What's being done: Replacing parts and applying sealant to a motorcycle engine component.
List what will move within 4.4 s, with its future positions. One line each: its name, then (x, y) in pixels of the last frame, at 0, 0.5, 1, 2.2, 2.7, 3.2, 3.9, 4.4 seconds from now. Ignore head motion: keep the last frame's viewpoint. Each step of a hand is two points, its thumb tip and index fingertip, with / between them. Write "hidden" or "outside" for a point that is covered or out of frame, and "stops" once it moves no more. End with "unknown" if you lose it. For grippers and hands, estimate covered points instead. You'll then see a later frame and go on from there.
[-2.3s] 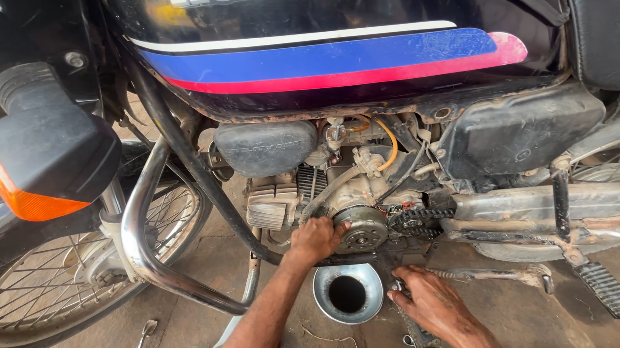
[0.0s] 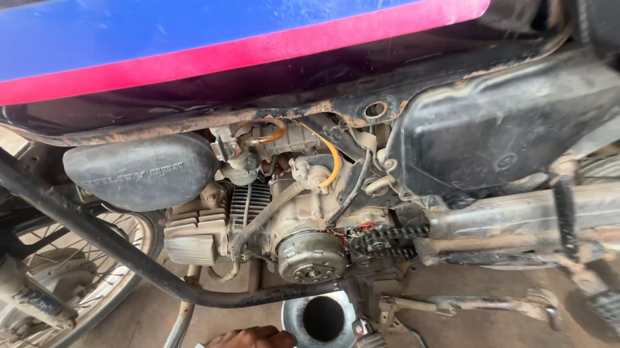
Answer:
left hand: (291, 346)/(286, 346) outside outside/(338, 343) outside outside outside outside outside

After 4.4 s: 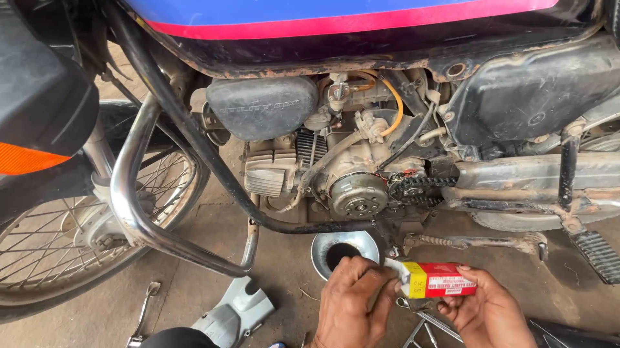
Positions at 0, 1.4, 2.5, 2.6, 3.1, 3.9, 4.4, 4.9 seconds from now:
red and yellow sealant carton: (436, 279) (467, 283) (360, 336) stops
red sealant tube: hidden (402, 288) (419, 314) (418, 303) (425, 302) (440, 273) (421, 213) (418, 202)
left hand: (395, 287)/(393, 275) (372, 301)/(366, 286) (397, 287)/(391, 281) (394, 278)/(388, 283) (402, 284)/(401, 278) (375, 231)/(363, 255) (363, 223)/(362, 249) (363, 223)/(361, 251)
right hand: (466, 270)/(453, 270) (491, 274)/(484, 278) (411, 316)/(405, 310) (409, 313)/(405, 291) (416, 315)/(410, 300) (444, 273)/(431, 261) (421, 206)/(417, 207) (417, 194)/(413, 198)

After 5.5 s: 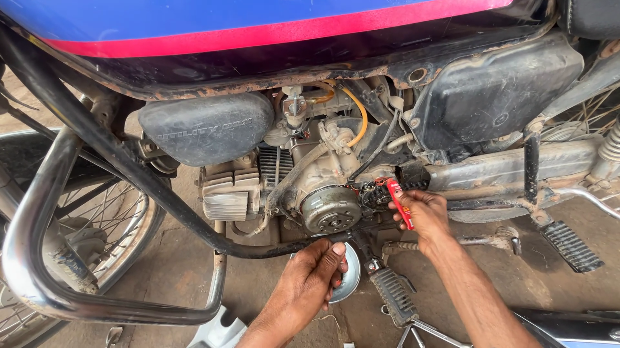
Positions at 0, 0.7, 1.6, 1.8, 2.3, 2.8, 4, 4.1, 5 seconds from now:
left hand: (341, 245)/(341, 274) (344, 245)/(344, 276) (346, 246)/(345, 274) (345, 245)/(344, 274) (348, 245)/(345, 273) (349, 247)/(347, 274) (350, 247)/(347, 275) stops

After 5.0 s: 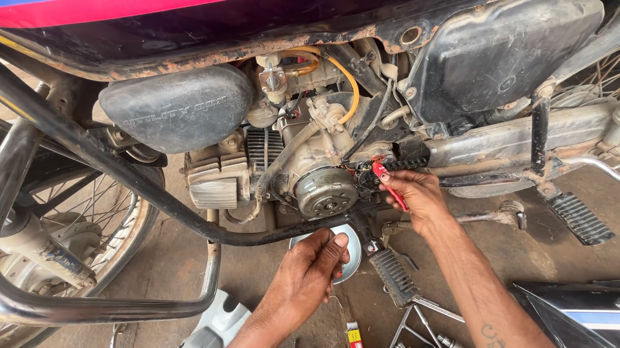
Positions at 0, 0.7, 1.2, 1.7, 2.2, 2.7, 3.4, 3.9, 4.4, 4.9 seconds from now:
red sealant tube: (389, 185) (390, 187) (389, 187) (390, 184) (398, 188) (390, 175) (386, 169) (404, 181) (409, 259) (394, 269)
left hand: (344, 237)/(342, 265) (345, 238)/(343, 266) (345, 239)/(344, 267) (346, 238)/(344, 268) (346, 238)/(342, 268) (348, 239)/(344, 269) (348, 239)/(344, 270) (352, 246)/(346, 264) (350, 243)/(361, 235) (359, 255)/(363, 246)
right hand: (385, 177)/(384, 177) (386, 179)/(386, 178) (386, 180)/(386, 178) (387, 177)/(386, 175) (398, 182)/(396, 177) (390, 176)/(393, 170) (392, 178)/(394, 169) (406, 186)/(408, 175) (424, 253)/(417, 233) (397, 276)/(392, 255)

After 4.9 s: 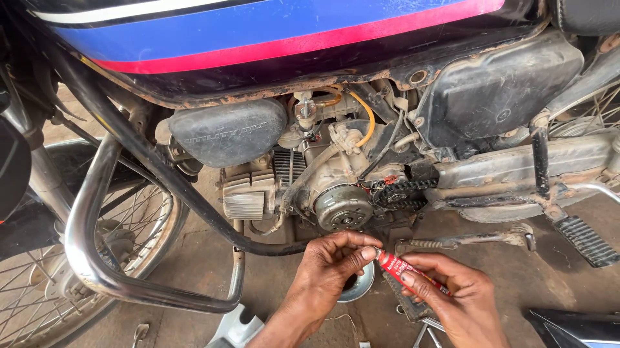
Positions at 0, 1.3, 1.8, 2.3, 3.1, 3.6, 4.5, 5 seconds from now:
red sealant tube: (407, 273) (426, 267) (405, 196) (401, 191) (400, 192) (402, 189) stops
left hand: (375, 253)/(379, 247) (355, 233)/(353, 234) stops
right hand: (409, 278)/(404, 260) (430, 267)/(425, 253) (407, 199)/(410, 192) (404, 189)/(408, 186) (406, 192)/(408, 189) (405, 189)/(408, 186) (407, 187)/(409, 186) (407, 186)/(412, 184)

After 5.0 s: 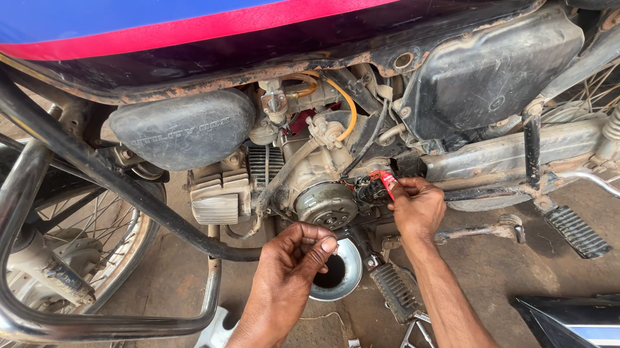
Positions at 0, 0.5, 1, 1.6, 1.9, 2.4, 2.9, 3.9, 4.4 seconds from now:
red sealant tube: (389, 184) (390, 185) (388, 190) (389, 187) (389, 186) (389, 186) (389, 186) (391, 189) (398, 214)
right hand: (393, 184)/(399, 181) (394, 185)/(399, 181) (397, 190)/(399, 186) (393, 186)/(394, 183) (395, 186)/(396, 181) (395, 184)/(397, 180) (395, 187)/(397, 183) (396, 190)/(396, 187) (399, 206)/(403, 205)

